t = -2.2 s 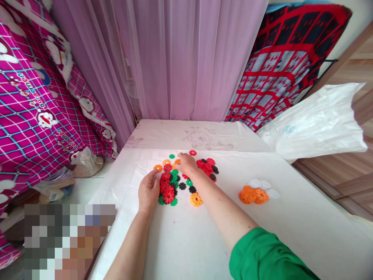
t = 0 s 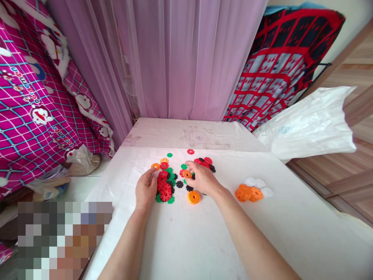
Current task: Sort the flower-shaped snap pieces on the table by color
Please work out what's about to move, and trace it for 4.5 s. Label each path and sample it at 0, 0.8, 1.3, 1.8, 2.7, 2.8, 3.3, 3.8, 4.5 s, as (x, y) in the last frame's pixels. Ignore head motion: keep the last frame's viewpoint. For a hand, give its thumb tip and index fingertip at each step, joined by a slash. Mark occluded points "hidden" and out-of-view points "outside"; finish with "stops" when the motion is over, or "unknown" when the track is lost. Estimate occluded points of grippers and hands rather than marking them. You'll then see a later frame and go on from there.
orange snap piece: (188, 173) (194, 196) (194, 196) hidden hidden hidden hidden hidden hidden
orange snap piece: (164, 161) (164, 161) (164, 161) (164, 160) (176, 164) (177, 164) (183, 167) (182, 166) (197, 190)
red snap piece: (164, 166) (164, 166) (164, 166) (164, 166) (181, 169) (179, 171) (182, 179) stops
left hand: (154, 175)/(156, 169) (154, 175)/(156, 169) (152, 176)/(154, 168) (141, 175)/(141, 167) (142, 174)/(142, 166) stops
right hand: (188, 178)/(184, 164) (210, 199)/(204, 203) (209, 199)/(202, 203) (164, 162)/(165, 160) (186, 166)/(182, 166) (183, 169)/(180, 169) (187, 170)/(180, 165) (184, 172)/(180, 164) (198, 195)/(194, 186)

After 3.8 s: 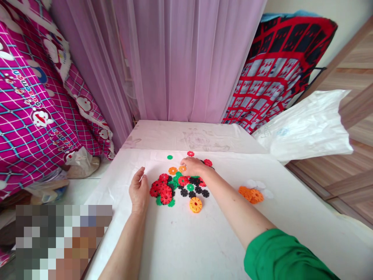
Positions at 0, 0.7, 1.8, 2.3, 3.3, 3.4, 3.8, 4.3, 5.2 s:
stack of orange snap pieces: (196, 205) (196, 205) (196, 205) (196, 205) (196, 205) (196, 205) (196, 205) (196, 205) (225, 198)
orange snap piece: (182, 168) (197, 192) (196, 204) (196, 204) hidden hidden hidden hidden hidden
orange snap piece: (173, 170) (173, 170) (173, 170) (172, 170) (196, 201) (196, 202) (196, 202) hidden hidden
left hand: (144, 176)/(144, 169) (145, 175)/(144, 168) (145, 175)/(144, 168) (145, 175)/(145, 168) (150, 181)/(150, 173) (163, 193)/(165, 186) (184, 216)/(188, 205) (193, 209)/(192, 203) (215, 201)/(217, 199)
right hand: (185, 174)/(181, 166) (199, 198)/(194, 188) (190, 177)/(187, 176) (171, 174)/(172, 167) (205, 205)/(201, 199) (212, 206)/(206, 204) (208, 218)/(201, 211) (209, 218)/(202, 210) (225, 215)/(217, 207)

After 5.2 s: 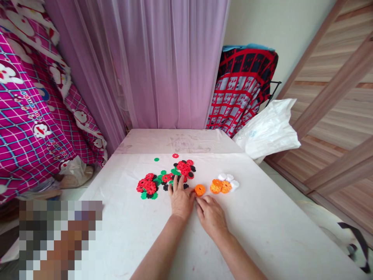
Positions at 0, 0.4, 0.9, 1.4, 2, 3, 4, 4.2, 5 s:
stack of orange snap pieces: (200, 190) (204, 186) (206, 182) (207, 181) (207, 181) (205, 180) stops
left hand: (193, 193)/(195, 193) (186, 193)/(190, 189) (175, 199)/(180, 192) (175, 200)/(180, 193) (175, 201)/(180, 193) (174, 200)/(180, 193) (159, 190)/(149, 178) stops
right hand: (200, 204)/(195, 199) (198, 198)/(197, 194) (195, 192)/(198, 186) (191, 196)/(195, 187) (196, 193)/(197, 184) (206, 184)/(205, 175) (173, 170)/(177, 163) (175, 170)/(178, 164) (206, 175)/(201, 170)

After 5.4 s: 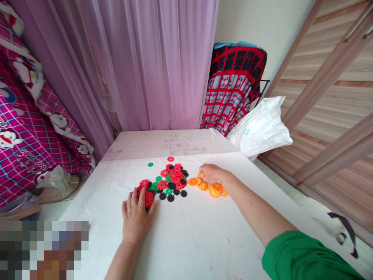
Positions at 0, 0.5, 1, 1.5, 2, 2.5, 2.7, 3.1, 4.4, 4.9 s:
stack of orange snap pieces: (200, 184) (201, 184) (195, 182) (191, 182) (197, 182) (198, 184) (197, 184) (196, 185) (188, 185) (187, 185)
right hand: (205, 180)/(200, 175) (204, 180)/(203, 173) (196, 182)/(194, 175) (191, 187)/(188, 177) (200, 187)/(192, 181) (203, 190)/(194, 183) (203, 190)/(194, 184) (203, 190)/(195, 182) (191, 193)/(187, 180) (184, 190)/(186, 182)

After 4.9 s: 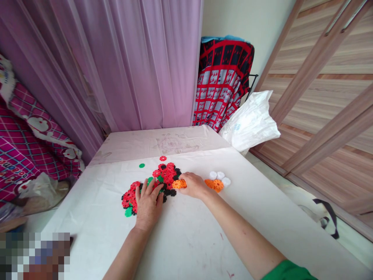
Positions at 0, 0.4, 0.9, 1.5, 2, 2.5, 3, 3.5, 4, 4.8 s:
stack of orange snap pieces: (180, 184) (178, 183) (184, 185) (182, 186) (184, 186) (185, 187) (184, 187) (185, 188) (187, 188) (188, 189)
left hand: (159, 193)/(163, 186) (150, 200)/(154, 191) (150, 201)/(154, 192) (150, 201)/(155, 192) (150, 202)/(155, 192) (171, 190)/(172, 182) (177, 192)/(179, 182) (181, 194)/(181, 186) (184, 191)/(184, 187) (181, 189)/(186, 188)
right hand: (178, 190)/(179, 181) (173, 188)/(177, 181) (181, 189)/(181, 182) (181, 191)/(177, 182) (189, 193)/(182, 178) (194, 194)/(193, 183) (192, 195)/(189, 184) (191, 195)/(188, 186) (192, 195)/(190, 186) (195, 195)/(192, 193)

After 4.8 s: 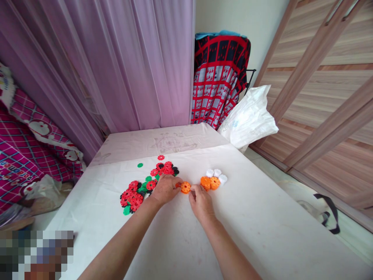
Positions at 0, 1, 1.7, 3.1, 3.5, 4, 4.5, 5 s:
stack of orange snap pieces: (185, 187) (176, 181) (184, 187) (189, 177) (192, 176) (194, 175) (197, 178) (197, 178)
left hand: (178, 187)/(183, 186) (141, 196)/(146, 189) (143, 196)/(147, 190) (143, 196)/(146, 190) (143, 196)/(146, 190) (142, 196)/(146, 190) (141, 195)/(146, 189) (129, 207)/(131, 198)
right hand: (192, 193)/(189, 191) (176, 185)/(177, 175) (188, 188)/(185, 176) (193, 182)/(186, 178) (197, 182)/(189, 179) (194, 180)/(192, 181) (186, 157)/(185, 160) (165, 197)/(162, 200)

